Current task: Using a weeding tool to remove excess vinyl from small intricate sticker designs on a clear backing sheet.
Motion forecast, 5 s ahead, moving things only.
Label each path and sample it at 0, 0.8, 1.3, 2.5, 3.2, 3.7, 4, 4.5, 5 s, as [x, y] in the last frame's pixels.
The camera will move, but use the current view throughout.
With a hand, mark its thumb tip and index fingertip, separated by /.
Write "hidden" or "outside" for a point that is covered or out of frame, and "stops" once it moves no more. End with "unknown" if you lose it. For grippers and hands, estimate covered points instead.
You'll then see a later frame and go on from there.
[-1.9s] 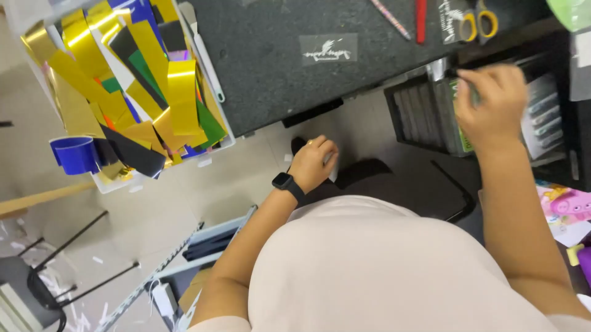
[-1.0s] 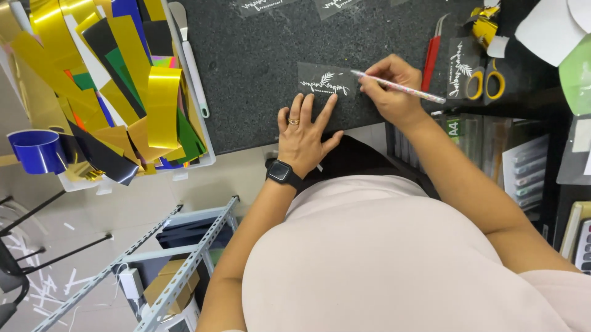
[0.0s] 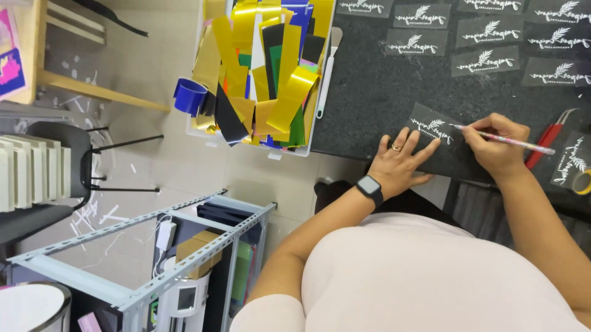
pink patterned weeding pen: [503, 139] [516, 140] [510, 140] [508, 137] [582, 106] [485, 140] [467, 143] stops
right hand: [467, 122]/[471, 130] [492, 116]/[495, 122] [487, 119]/[487, 116] [494, 112]/[487, 109] [568, 96]/[513, 99] [439, 128]/[441, 127] [432, 134]/[434, 140] stops

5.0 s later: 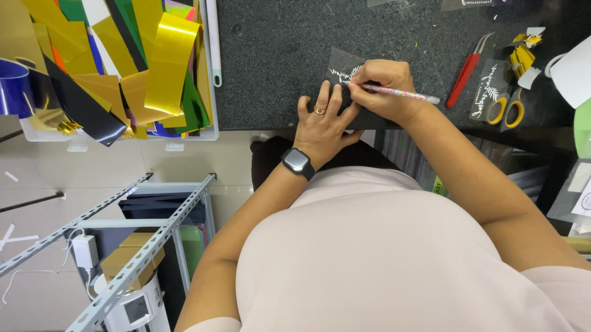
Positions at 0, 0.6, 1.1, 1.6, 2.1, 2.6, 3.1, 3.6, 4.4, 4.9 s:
pink patterned weeding pen: [392, 91] [392, 87] [394, 88] [393, 87] [393, 87] [394, 88] [393, 89] [392, 85] [408, 45] [418, 57]
left hand: [361, 125]/[356, 97] [362, 125]/[358, 97] [359, 127]/[358, 98] [360, 127]/[357, 99] [359, 128]/[358, 98] [360, 127]/[359, 98] [359, 128]/[358, 99] [361, 130]/[358, 95] [332, 81]/[332, 63] [333, 77]/[332, 64]
right hand: [352, 81]/[357, 88] [349, 81]/[354, 85] [354, 80]/[356, 87] [351, 80]/[356, 87] [354, 80]/[357, 87] [352, 80]/[357, 85] [352, 81]/[356, 86] [351, 79]/[357, 85] [360, 55]/[364, 54] [367, 59]/[373, 56]

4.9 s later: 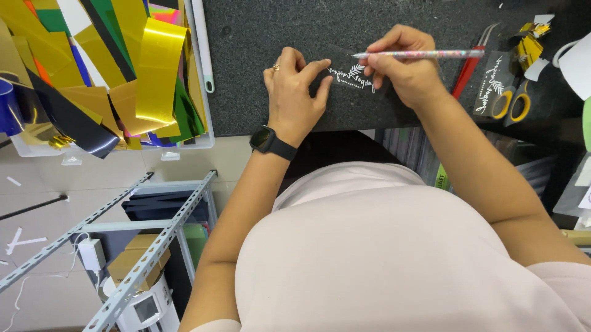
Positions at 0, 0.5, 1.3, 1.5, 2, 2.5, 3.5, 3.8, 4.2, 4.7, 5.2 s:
pink patterned weeding pen: [418, 54] [391, 92] [387, 93] [386, 93] [397, 78] [452, 50] [421, 88] [418, 99] [406, 107] stops
left hand: [329, 77]/[328, 64] [330, 77]/[328, 65] [329, 79]/[327, 65] [330, 77]/[327, 65] [329, 79]/[327, 65] [330, 76]/[329, 64] [352, 86]/[351, 71] [348, 86]/[352, 70] [347, 88]/[351, 69] stops
right hand: [365, 57]/[371, 55] [347, 76]/[353, 82] [346, 77]/[350, 84] [344, 77]/[350, 82] [349, 66]/[356, 72] [409, 34]/[414, 31] [383, 66]/[382, 65] [377, 80]/[382, 88] [366, 88]/[372, 96] stops

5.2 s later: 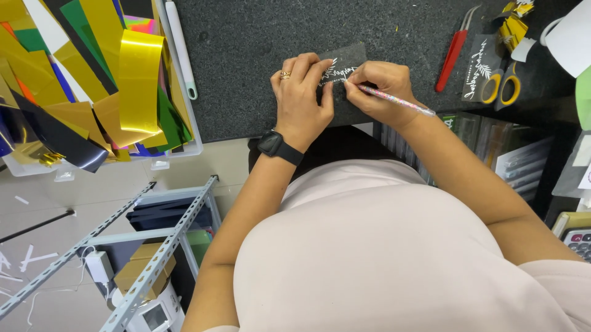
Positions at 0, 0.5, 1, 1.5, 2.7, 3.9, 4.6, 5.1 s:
pink patterned weeding pen: [391, 98] [391, 97] [393, 95] [392, 95] [459, 65] [385, 100] [398, 89] [425, 71]
left hand: [328, 85]/[331, 65] [328, 85]/[332, 66] [329, 84]/[332, 66] [329, 84]/[331, 66] [321, 84]/[326, 68] [325, 83]/[324, 69] [324, 82]/[327, 69] [320, 90]/[325, 81]
right hand: [347, 80]/[355, 88] [349, 81]/[357, 90] [348, 81]/[356, 89] [348, 81]/[356, 89] [428, 35]/[405, 19] [344, 83]/[350, 91] [347, 80]/[354, 84] [382, 50]/[384, 43]

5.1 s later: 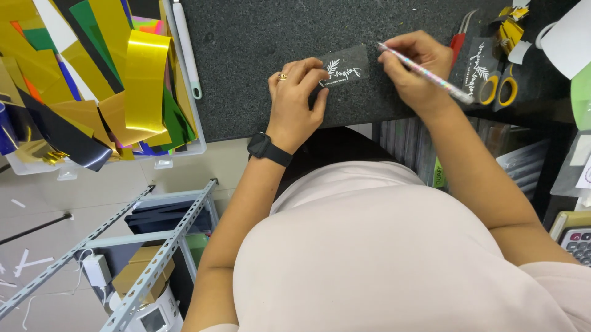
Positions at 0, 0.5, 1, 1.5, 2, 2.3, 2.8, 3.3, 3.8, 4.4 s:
pink patterned weeding pen: [425, 73] [421, 69] [427, 75] [384, 91] [385, 90] [385, 90] [396, 81] [380, 104] stops
left hand: [323, 91]/[328, 82] [325, 92]/[328, 87] [309, 87]/[325, 72] [326, 77]/[328, 80] [318, 76]/[324, 81] [317, 78]/[324, 78] [306, 83]/[319, 76] [318, 89]/[327, 73] stops
right hand: [382, 52]/[385, 46] [384, 47]/[385, 43] [387, 46]/[393, 47] [353, 68]/[350, 65] [352, 68]/[351, 63] [352, 68]/[350, 64] [355, 68]/[363, 64] [342, 86]/[348, 87] stops

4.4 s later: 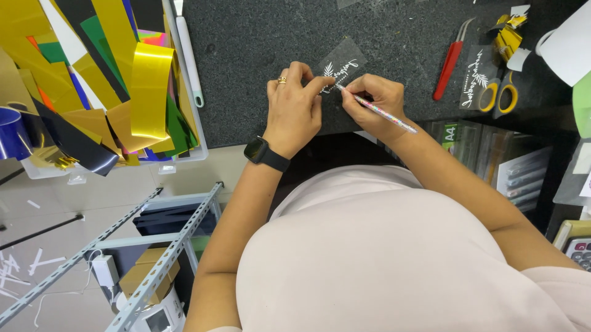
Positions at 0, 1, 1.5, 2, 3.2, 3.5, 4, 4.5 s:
pink patterned weeding pen: [377, 109] [376, 110] [377, 109] [425, 88] [384, 98] [383, 99] [388, 77] [466, 46]
clear sticker sheet with white lettering and leaf design: [335, 70] [336, 70] [336, 70] [356, 62] [332, 72] stops
left hand: [315, 97]/[331, 85] [316, 98]/[330, 88] [315, 97]/[331, 87] [365, 59]/[366, 61] [319, 100]/[308, 87] stops
right hand: [343, 90]/[347, 93] [342, 91]/[347, 95] [342, 89]/[346, 93] [383, 62]/[385, 70] [340, 85]/[345, 88] [339, 85]/[344, 87] [347, 80]/[350, 87] [417, 34]/[411, 31]

